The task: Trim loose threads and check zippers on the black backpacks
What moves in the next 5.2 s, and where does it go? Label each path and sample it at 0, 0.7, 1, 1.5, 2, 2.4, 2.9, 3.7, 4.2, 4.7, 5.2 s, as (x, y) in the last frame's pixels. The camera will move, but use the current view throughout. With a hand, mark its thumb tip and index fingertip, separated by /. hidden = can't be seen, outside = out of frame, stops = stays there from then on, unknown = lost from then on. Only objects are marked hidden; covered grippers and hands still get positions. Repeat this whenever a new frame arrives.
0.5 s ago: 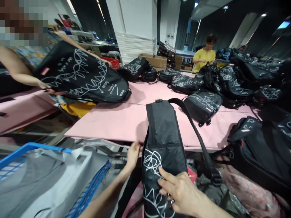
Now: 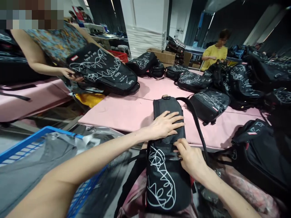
black backpack with white scribbles: (168, 153) (168, 155) (169, 154) (170, 152) (171, 152) (170, 150) (172, 153) (168, 150) (175, 151) (192, 134) (175, 102)
small thread snips: (179, 156) (184, 162) (181, 168) hidden hidden hidden (175, 183) (175, 176) (186, 183) (202, 192) (211, 111)
left hand: (177, 134)/(185, 126) (180, 141)/(192, 131) (177, 139)/(186, 129) (171, 162)/(162, 170) (169, 166)/(159, 165) (165, 158)/(155, 169) (166, 154)/(162, 155) (140, 129)/(138, 121) (172, 122)/(169, 118) (185, 111)/(182, 104) (174, 104)/(170, 102)
right hand: (184, 154)/(174, 147) (181, 162)/(178, 164) (179, 165)/(174, 166) (172, 177)/(172, 182) (173, 176)/(173, 178) (174, 172)/(171, 172) (176, 168)/(171, 169) (178, 165)/(169, 165) (185, 188)/(177, 179) (192, 175)/(188, 169) (204, 107)/(203, 101)

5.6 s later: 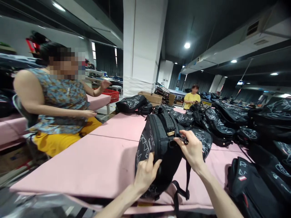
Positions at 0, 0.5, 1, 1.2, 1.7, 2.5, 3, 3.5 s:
black backpack with white scribbles: (159, 153) (164, 161) (153, 165) (153, 165) (151, 165) (153, 164) (150, 166) (147, 174)
small thread snips: (184, 139) (192, 125) (186, 136) (187, 137) (182, 121) (188, 124) (181, 127) (159, 127)
left hand: (159, 159)/(156, 153) (158, 181)/(161, 173) (149, 140)/(151, 132) (168, 149)/(168, 134) (160, 159)/(164, 141) (160, 163)/(168, 142) (164, 168)/(162, 149) (163, 187)/(168, 163)
right hand: (176, 138)/(178, 134) (191, 124)/(191, 123) (180, 134)/(181, 138) (184, 133)/(183, 136) (177, 121)/(176, 125) (179, 122)/(178, 123) (169, 132)/(166, 128) (152, 129)/(161, 134)

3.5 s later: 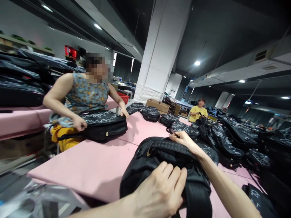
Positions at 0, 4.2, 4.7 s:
black backpack with white scribbles: (166, 179) hidden (168, 159)
left hand: (182, 193)/(187, 171) (74, 167)/(82, 156) (131, 180)/(132, 169)

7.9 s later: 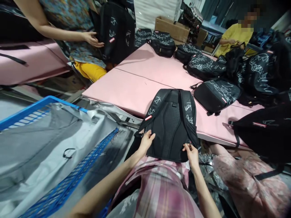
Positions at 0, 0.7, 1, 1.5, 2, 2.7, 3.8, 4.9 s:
black backpack with white scribbles: (170, 126) (170, 127) (170, 129) (170, 129) (166, 133) (169, 130) (171, 134) (173, 136)
small thread snips: (190, 146) (190, 144) (191, 145) (190, 145) (184, 139) (182, 105) (183, 132) hidden
left hand: (154, 132)/(152, 130) (155, 140)/(155, 137) (161, 162)/(159, 163) (157, 143)/(157, 140) (158, 139)/(157, 141) (171, 98)/(168, 101) (169, 120)/(168, 122) (175, 118)/(174, 119)
right hand: (185, 144)/(183, 149) (188, 143)/(186, 146) (189, 142)/(188, 145) (188, 142)/(187, 145) (179, 136)/(177, 136) (182, 102)/(181, 105) (185, 131)/(179, 126) (190, 116)/(189, 112)

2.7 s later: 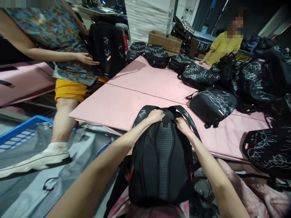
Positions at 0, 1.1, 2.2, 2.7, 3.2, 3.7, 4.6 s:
black backpack with white scribbles: (162, 154) (165, 159) (168, 161) (168, 159) (168, 161) (170, 159) (173, 153)
small thread snips: (176, 122) (179, 155) hidden (185, 136) (187, 137) (187, 136) (186, 139)
left hand: (164, 116)/(162, 119) (163, 141)/(161, 143) (169, 137)/(169, 138) (171, 136)/(171, 136) (171, 136)/(170, 138) (172, 137)/(173, 137) (177, 135)/(175, 137)
right hand: (176, 120)/(175, 122) (181, 153)/(174, 148) (185, 135)/(185, 130) (183, 137)/(184, 139) (184, 136)/(183, 138) (185, 136)/(184, 138) (227, 141)/(222, 140)

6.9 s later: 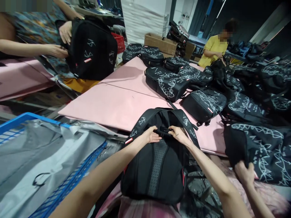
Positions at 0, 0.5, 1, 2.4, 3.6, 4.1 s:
black backpack with white scribbles: (157, 154) (164, 140) (160, 138) (158, 140) stops
small thread snips: (167, 132) (180, 155) (166, 148) (167, 142) (165, 145) (171, 140)
right hand: (170, 132)/(168, 129) (177, 156)/(175, 152) (166, 150)/(163, 146) (166, 144)/(165, 142) (164, 144)/(163, 144) (170, 140)/(169, 138)

